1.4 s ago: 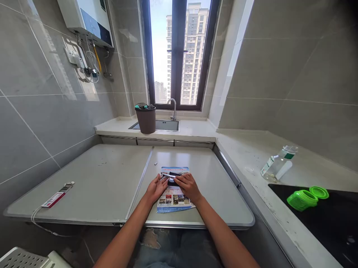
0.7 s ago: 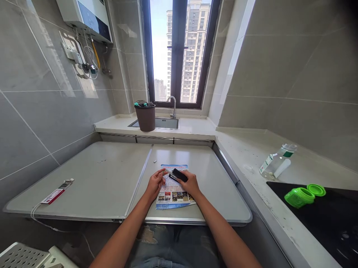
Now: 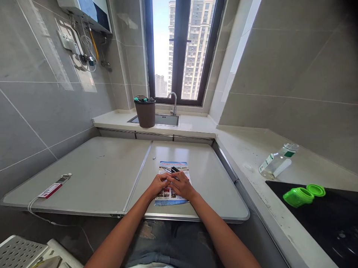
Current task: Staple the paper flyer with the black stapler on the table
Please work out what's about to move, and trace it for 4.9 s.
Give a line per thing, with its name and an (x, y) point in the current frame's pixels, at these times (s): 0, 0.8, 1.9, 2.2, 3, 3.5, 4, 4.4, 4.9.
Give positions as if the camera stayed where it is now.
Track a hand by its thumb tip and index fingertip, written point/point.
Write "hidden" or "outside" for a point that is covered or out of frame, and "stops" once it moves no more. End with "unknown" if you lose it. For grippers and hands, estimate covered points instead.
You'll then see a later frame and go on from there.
left hand: (172, 181)/(173, 181) (170, 175)/(171, 181) (169, 175)/(171, 181) (163, 168)/(162, 175) (156, 170)/(158, 171) (161, 173)/(164, 172) (164, 176)/(167, 175) stops
right hand: (170, 185)/(166, 178) (195, 164)/(192, 165) (202, 168)/(201, 168) (199, 171)/(198, 173) (192, 166)/(193, 172) (180, 180)/(177, 169) (180, 180)/(176, 172) stops

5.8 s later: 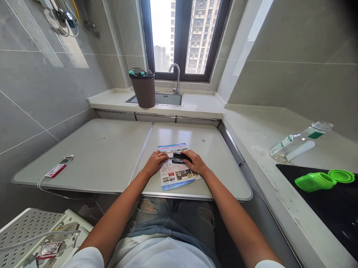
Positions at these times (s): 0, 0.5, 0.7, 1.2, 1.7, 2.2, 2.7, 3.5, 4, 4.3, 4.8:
black stapler: (180, 158) (184, 160) (185, 160) (181, 165) (195, 149) (199, 150) (192, 151) stops
left hand: (168, 160)/(169, 159) (168, 162)/(169, 164) (170, 164)/(171, 166) (175, 165)/(173, 165) (167, 158)/(170, 159) (167, 158)/(170, 156) (170, 161)/(172, 159) stops
right hand: (184, 160)/(180, 152) (185, 156)/(184, 154) (187, 154)/(185, 155) (182, 165)/(180, 160) (192, 149)/(195, 144) (197, 150)/(198, 146) (193, 152)/(189, 146) (194, 152)/(188, 147) (196, 154)/(187, 147) (196, 157)/(186, 149) (195, 157)/(187, 147)

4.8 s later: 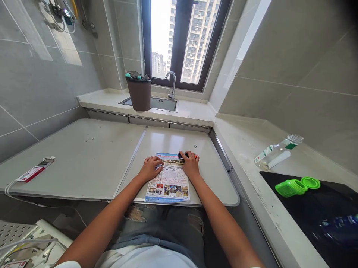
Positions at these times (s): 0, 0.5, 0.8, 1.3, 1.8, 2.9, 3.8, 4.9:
black stapler: (183, 156) (197, 153) (179, 157) (173, 162) (173, 163) (201, 163) stops
colorful paper flyer: (169, 178) (169, 178) (169, 178) (169, 178) (169, 178) (198, 175) stops
left hand: (162, 167)/(164, 165) (162, 166)/(164, 164) (161, 165)/(162, 163) (159, 165)/(159, 163) (154, 157)/(154, 158) stops
right hand: (187, 163)/(180, 152) (199, 157)/(201, 153) (180, 160)/(183, 158) (174, 166)/(177, 162) (202, 155)/(203, 161) (203, 166)/(202, 161) (210, 157)/(211, 165) (209, 158)/(210, 165)

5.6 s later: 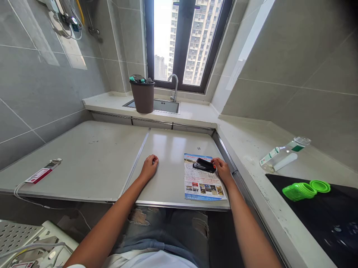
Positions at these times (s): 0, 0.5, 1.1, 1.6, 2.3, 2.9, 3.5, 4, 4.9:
black stapler: (204, 165) (204, 165) (204, 165) (192, 164) (169, 165) (168, 164) (163, 163) (171, 164) (185, 165)
colorful paper flyer: (202, 177) (202, 177) (202, 177) (189, 176) (166, 178) (165, 178) (156, 175) (165, 177) (180, 176)
left hand: (157, 159)/(158, 162) (157, 160)/(158, 162) (157, 160)/(158, 162) (156, 160)/(157, 161) (136, 160)/(140, 156) stops
right hand: (214, 159)/(211, 162) (214, 156)/(212, 155) (197, 156)/(197, 149) (189, 154)/(188, 150) (167, 155)/(164, 151) (161, 155)/(158, 151) (159, 153)/(157, 146) (167, 154)/(166, 146) (182, 154)/(180, 150)

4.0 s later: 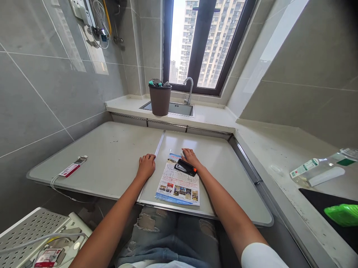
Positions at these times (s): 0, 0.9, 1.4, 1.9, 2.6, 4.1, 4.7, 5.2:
black stapler: (186, 167) (201, 170) (202, 168) (198, 166) (189, 167) (188, 167) stops
colorful paper flyer: (180, 180) (195, 181) (197, 180) (196, 181) (195, 185) (193, 187) stops
left hand: (153, 161)/(155, 157) (153, 161)/(155, 158) (152, 161)/(155, 158) (184, 174)/(188, 168) (182, 173)/(180, 168) (179, 169)/(178, 168) (183, 168)/(180, 164) (180, 169)/(180, 166)
right hand: (182, 157)/(181, 149) (197, 158)/(195, 153) (204, 152)/(201, 153) (197, 170)/(197, 165) (191, 170)/(189, 163) (188, 171)/(187, 164) (192, 174)/(188, 169) (194, 166)/(187, 164)

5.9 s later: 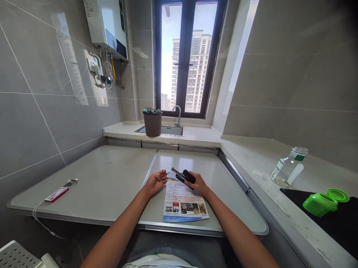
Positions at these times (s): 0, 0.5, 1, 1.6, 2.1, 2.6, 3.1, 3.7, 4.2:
black stapler: (185, 177) (182, 183) (183, 186) (181, 187) (181, 186) (181, 186) (184, 187) stops
left hand: (161, 181)/(163, 173) (166, 171)/(166, 169) (169, 172)/(169, 174) (174, 180)/(176, 176) (173, 177)/(170, 176) (172, 177)/(171, 176) (165, 171)/(165, 176) (166, 172)/(169, 168) (161, 176)/(165, 175)
right hand: (184, 181)/(188, 181) (182, 189)/(183, 185) (183, 181)/(179, 179) (177, 189)/(172, 179) (178, 187)/(172, 176) (178, 187)/(171, 178) (200, 170)/(200, 166) (199, 173)/(200, 170) (199, 170)/(200, 167)

